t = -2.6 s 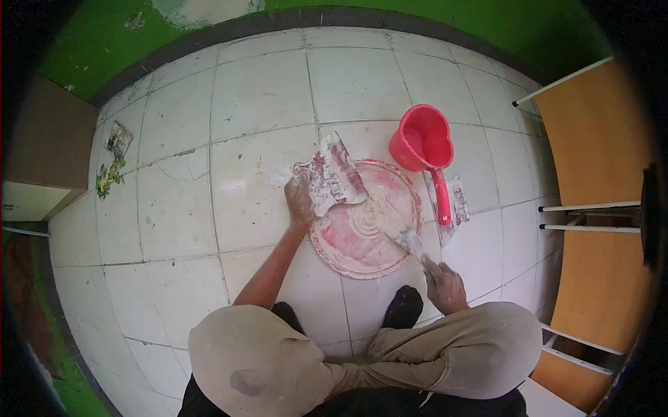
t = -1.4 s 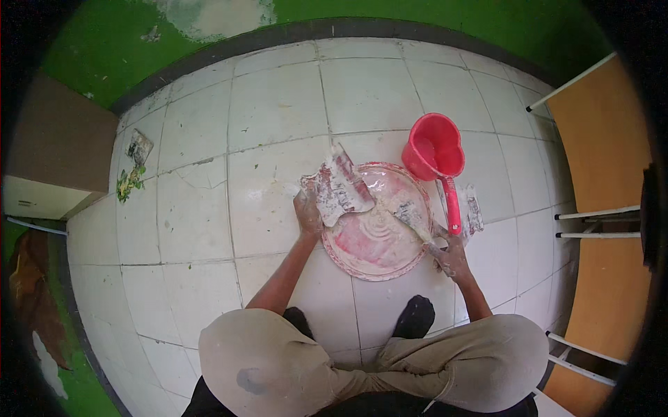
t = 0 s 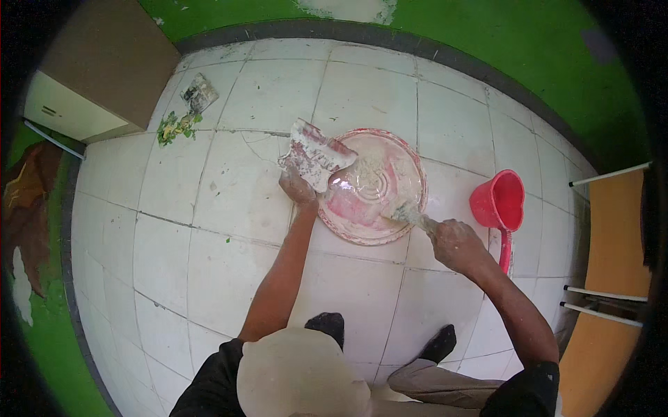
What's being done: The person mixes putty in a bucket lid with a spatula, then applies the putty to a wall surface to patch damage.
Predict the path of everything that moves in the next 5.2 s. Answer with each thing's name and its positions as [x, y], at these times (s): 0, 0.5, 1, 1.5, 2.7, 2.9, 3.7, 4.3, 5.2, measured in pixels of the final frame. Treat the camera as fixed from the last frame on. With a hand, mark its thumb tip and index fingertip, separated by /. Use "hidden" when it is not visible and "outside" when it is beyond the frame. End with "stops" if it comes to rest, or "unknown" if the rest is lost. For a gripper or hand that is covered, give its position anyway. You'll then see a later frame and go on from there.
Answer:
wide red scraper, heavily putty-caked: [315, 155] [334, 154] [357, 155] [361, 128] [406, 85] [409, 88] [421, 100] [423, 100] [400, 85]
narrow putty knife with handle: [414, 218] [412, 204] [432, 218] [455, 191] [461, 139] [468, 134] [470, 164] [467, 166] [442, 158]
left hand: [288, 158]/[302, 157] [306, 155]/[316, 164] [333, 158]/[336, 164] [342, 131]/[347, 135] [390, 72]/[399, 79] [391, 73]/[398, 81] [402, 86]/[408, 97] [402, 83]/[409, 92] [377, 77]/[389, 83]
right hand: [437, 235]/[438, 232] [418, 230]/[418, 229] [424, 240]/[425, 244] [458, 209]/[459, 208] [474, 152]/[473, 149] [482, 141]/[480, 138] [484, 168]/[479, 163] [474, 178]/[470, 171] [452, 176]/[444, 162]

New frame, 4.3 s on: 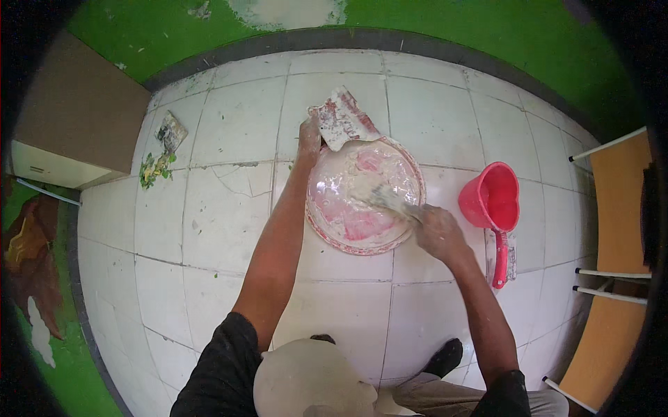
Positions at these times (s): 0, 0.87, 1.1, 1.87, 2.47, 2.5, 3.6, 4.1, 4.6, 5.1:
wide red scraper, heavily putty-caked: [341, 120] [309, 111] [310, 113] [314, 120] [328, 136] [329, 138] [235, 199] [227, 215] [211, 235] [209, 237]
narrow putty knife with handle: [398, 204] [358, 202] [367, 187] [385, 230] [376, 246] [372, 247] [316, 262] [297, 295] [266, 301] [274, 303]
left hand: [309, 109]/[324, 115] [277, 111]/[297, 111] [279, 111]/[300, 115] [284, 116]/[303, 124] [297, 122]/[310, 134] [300, 123]/[311, 136] [212, 215]/[225, 203] [202, 232]/[217, 218] [190, 255]/[203, 236] [184, 262]/[197, 242]
right hand: [409, 219]/[404, 209] [375, 224]/[363, 207] [381, 207]/[366, 192] [412, 250]/[403, 238] [413, 244]/[406, 242] [409, 245]/[401, 244] [343, 273]/[327, 265] [314, 314]/[299, 298] [275, 317]/[277, 307] [282, 313]/[284, 301]

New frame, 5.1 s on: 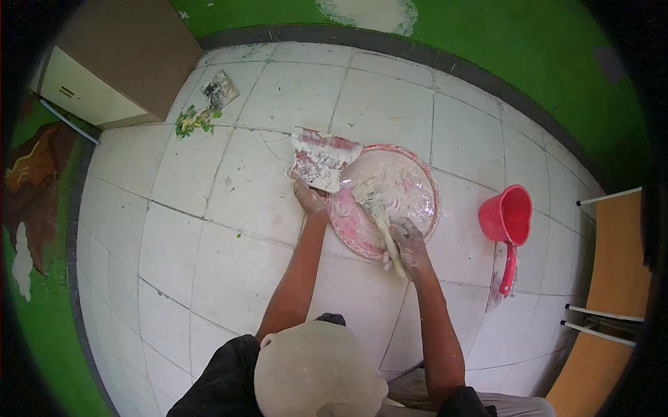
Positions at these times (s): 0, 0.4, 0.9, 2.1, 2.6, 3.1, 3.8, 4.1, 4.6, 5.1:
wide red scraper, heavily putty-caked: [323, 158] [327, 153] [327, 153] [389, 209] [380, 200] [381, 211] [389, 215] [391, 205] [399, 209] [382, 199]
narrow putty knife with handle: [381, 221] [395, 198] [403, 182] [422, 225] [415, 237] [434, 209] [428, 240] [430, 241] [431, 218] [417, 237]
left hand: [287, 174]/[304, 162] [297, 165]/[308, 157] [299, 164]/[311, 155] [369, 202]/[379, 194] [363, 193]/[371, 187] [357, 205]/[370, 186] [370, 205]/[385, 200] [379, 195]/[385, 183] [382, 198]/[386, 182] [360, 195]/[373, 184]
right hand: [390, 229]/[388, 222] [398, 212]/[399, 199] [412, 207]/[413, 203] [424, 240]/[423, 229] [419, 254]/[418, 246] [445, 222]/[436, 214] [444, 244]/[429, 247] [451, 254]/[438, 256] [434, 237]/[436, 224] [414, 256]/[417, 246]

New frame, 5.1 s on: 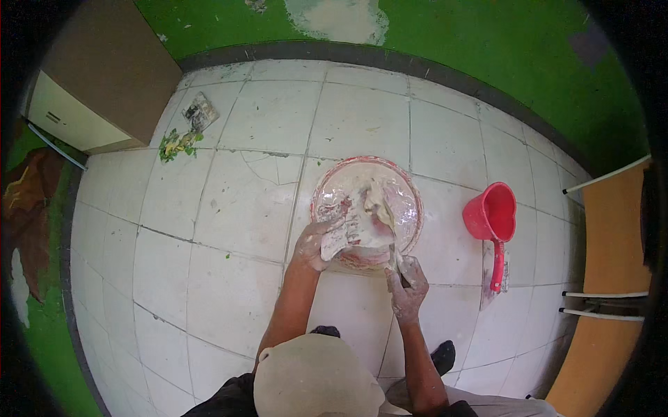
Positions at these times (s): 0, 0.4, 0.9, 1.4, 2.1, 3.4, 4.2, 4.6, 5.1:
wide red scraper, heavily putty-caked: [355, 220] [321, 202] [314, 209] [338, 209] [316, 220] [520, 209] [508, 210] [437, 217] [249, 40]
narrow putty knife with handle: [396, 251] [415, 230] [415, 220] [460, 155] stops
round red bucket lid: [366, 212] [366, 212] [366, 212] [366, 212] [408, 182] [434, 138] stops
wide red scraper, white-smeared blade: [494, 276] [494, 276] [494, 276] [494, 276] [494, 276] [509, 267] [577, 231] [548, 181] [444, 84]
left hand: [333, 218]/[347, 205] [305, 201]/[311, 184] [303, 209]/[309, 192] [324, 209]/[325, 187] [285, 223]/[296, 203] [524, 203]/[519, 192] [503, 209]/[492, 187] [406, 222]/[403, 178] [219, 42]/[235, 41]
right hand: [391, 271]/[394, 261] [426, 257]/[428, 246] [432, 237]/[436, 231] [435, 260]/[435, 269] [443, 216]/[448, 219] [530, 277]/[549, 274] [609, 268]/[607, 262] [608, 220]/[601, 202] [479, 21]/[470, 14]

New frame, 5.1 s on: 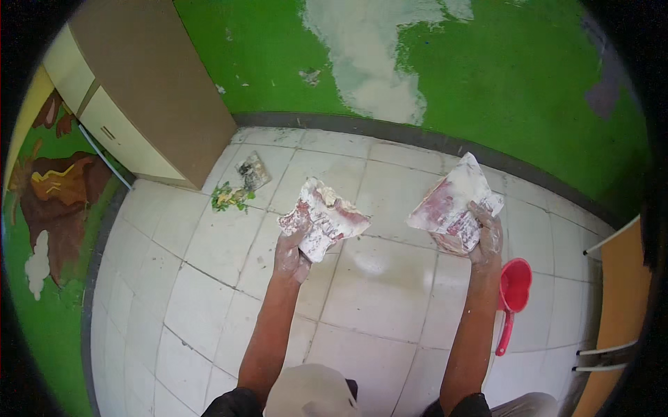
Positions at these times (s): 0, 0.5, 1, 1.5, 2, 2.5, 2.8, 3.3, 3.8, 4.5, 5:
wide red scraper, heavily putty-caked: [324, 219] [186, 40] hidden outside outside outside [231, 11] [222, 57] [187, 95] [202, 108] [207, 105]
wide red scraper, white-smeared blade: [458, 203] [321, 49] outside outside outside [328, 15] [289, 27] [259, 53] [231, 66] [245, 68] [252, 60]
left hand: [307, 225]/[312, 210] [167, 48]/[182, 47] unknown
right hand: [473, 206]/[470, 192] outside unknown

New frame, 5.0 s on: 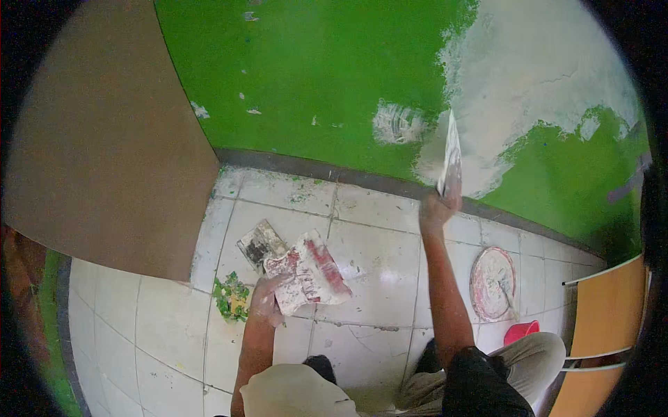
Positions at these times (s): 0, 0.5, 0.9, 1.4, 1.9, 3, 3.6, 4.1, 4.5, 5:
wide red scraper, heavily putty-caked: [307, 274] [309, 260] [316, 232] [296, 248] [276, 250] [263, 252] [277, 257] [275, 266] [270, 253] [260, 269]
wide red scraper, white-smeared blade: [451, 155] [374, 174] [393, 212] [342, 245] [374, 229] [300, 267] [410, 201] [345, 144] [381, 139] [394, 157]
left hand: [286, 276]/[296, 262] [288, 267]/[296, 250] [299, 238]/[302, 222] [282, 256]/[283, 238] [260, 262]/[261, 245] [260, 259]/[259, 253] [267, 266]/[263, 251] [263, 278]/[258, 265] [260, 263]/[258, 251] [248, 280]/[246, 267]
right hand: [430, 187]/[437, 160] [371, 198]/[375, 180] [394, 246]/[401, 229] [357, 260]/[346, 246] [377, 248]/[377, 240] [317, 273]/[308, 259] [409, 214]/[413, 205] [330, 169]/[337, 153] [367, 162]/[369, 145] [374, 180]/[375, 159]

